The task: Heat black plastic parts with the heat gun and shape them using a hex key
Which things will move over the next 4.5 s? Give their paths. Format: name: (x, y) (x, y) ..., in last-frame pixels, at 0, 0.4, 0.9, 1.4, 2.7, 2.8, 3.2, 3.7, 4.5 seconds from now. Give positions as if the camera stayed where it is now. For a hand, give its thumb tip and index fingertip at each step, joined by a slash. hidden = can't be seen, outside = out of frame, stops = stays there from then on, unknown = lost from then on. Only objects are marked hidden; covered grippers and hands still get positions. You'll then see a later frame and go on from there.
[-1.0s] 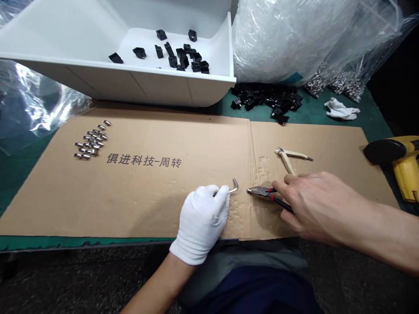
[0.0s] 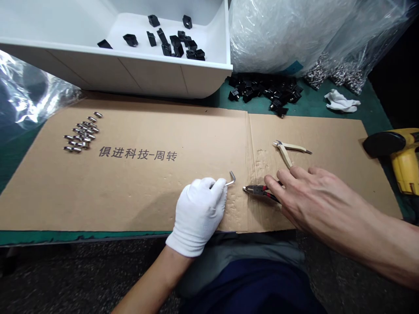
silver L-shaped hex key: (228, 183) (228, 184) (228, 184) (228, 184) (229, 165) stops
red and black handled pliers: (265, 191) (267, 193) (271, 198) (269, 198) (308, 170) (319, 172) (308, 184) (272, 183) (243, 228)
cream handled cutters: (288, 150) (288, 150) (288, 150) (288, 150) (288, 150) (288, 150) (288, 150) (288, 150) (260, 202)
small silver metal insert: (245, 188) (244, 189) (244, 189) (244, 188) (296, 147) (303, 152) (300, 166) (263, 163) (241, 202)
left hand: (223, 189)/(221, 187) (223, 188)/(221, 187) (223, 188)/(221, 188) (223, 188)/(221, 189) (309, 175)/(311, 188) (324, 175)/(321, 192) (309, 180)/(309, 202) (267, 186)/(289, 206) (236, 227)/(260, 247)
right hand: (288, 195)/(277, 191) (285, 207)/(283, 199) (281, 210)/(288, 217) (278, 209)/(286, 216) (318, 183)/(281, 178) (336, 194)/(289, 183) (378, 180)/(341, 177) (302, 171)/(311, 143) (269, 215)/(256, 203)

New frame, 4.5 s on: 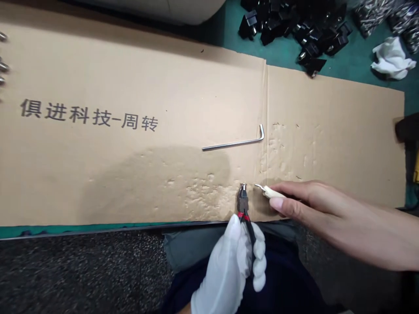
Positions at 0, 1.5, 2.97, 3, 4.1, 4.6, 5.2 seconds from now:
cream handled cutters: (272, 193) (261, 192) (258, 191) stops
right hand: (283, 210)/(264, 192) (261, 203)/(264, 214) (259, 200)/(267, 214) (259, 201)/(267, 214) (261, 202)/(269, 215) (260, 199)/(265, 213) (260, 203)/(267, 212)

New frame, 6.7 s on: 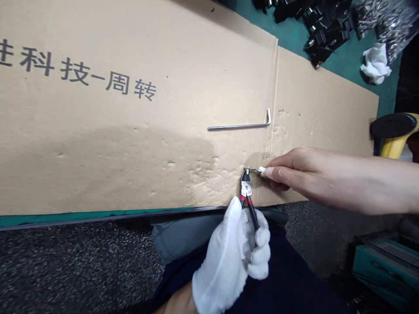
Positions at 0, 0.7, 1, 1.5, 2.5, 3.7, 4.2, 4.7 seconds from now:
left hand: (238, 202)/(264, 224) (237, 199)/(264, 226) (238, 200)/(263, 224) (237, 200)/(265, 224) (237, 197)/(263, 223) (237, 199)/(263, 225) (242, 193)/(265, 216) (237, 198)/(263, 225)

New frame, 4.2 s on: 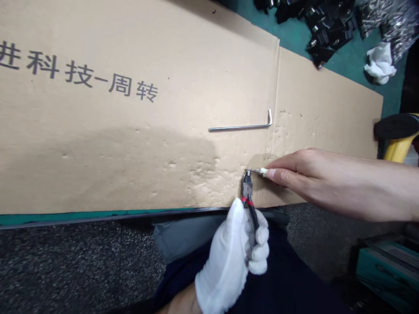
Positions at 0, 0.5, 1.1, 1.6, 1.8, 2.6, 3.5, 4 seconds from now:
left hand: (243, 194)/(266, 218) (238, 199)/(264, 226) (238, 199)/(264, 227) (237, 197)/(263, 226) (237, 197)/(263, 225) (236, 199)/(260, 223) (235, 208)/(257, 225) (236, 208)/(258, 226)
right hand: (266, 178)/(284, 196) (268, 181)/(284, 197) (272, 192)/(283, 203) (272, 184)/(284, 194) (274, 184)/(285, 193) (269, 175)/(285, 191) (264, 169)/(278, 192) (265, 175)/(280, 191)

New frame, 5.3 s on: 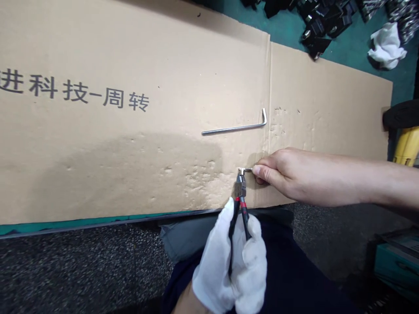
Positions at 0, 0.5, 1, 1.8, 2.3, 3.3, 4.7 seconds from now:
right hand: (253, 170)/(274, 187) (254, 173)/(270, 189) (257, 174)/(274, 189) (259, 178)/(269, 181) (262, 179)/(271, 183) (260, 181)/(267, 182) (255, 173)/(270, 192)

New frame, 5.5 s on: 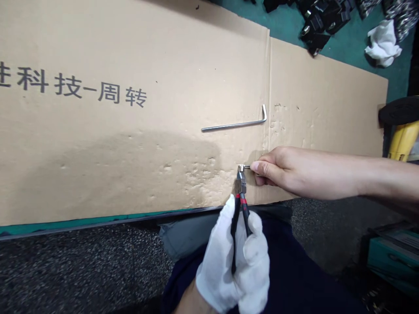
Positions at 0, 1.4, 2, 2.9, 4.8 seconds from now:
cream handled cutters: (251, 167) (271, 161) (254, 168) (253, 158) hidden
left hand: (243, 209)/(253, 222) (236, 205)/(254, 221) (232, 206)/(254, 222) (227, 201)/(249, 227) unknown
right hand: (252, 167)/(263, 187) (256, 171)/(261, 177) (255, 174)/(250, 172) (255, 163)/(253, 164) unknown

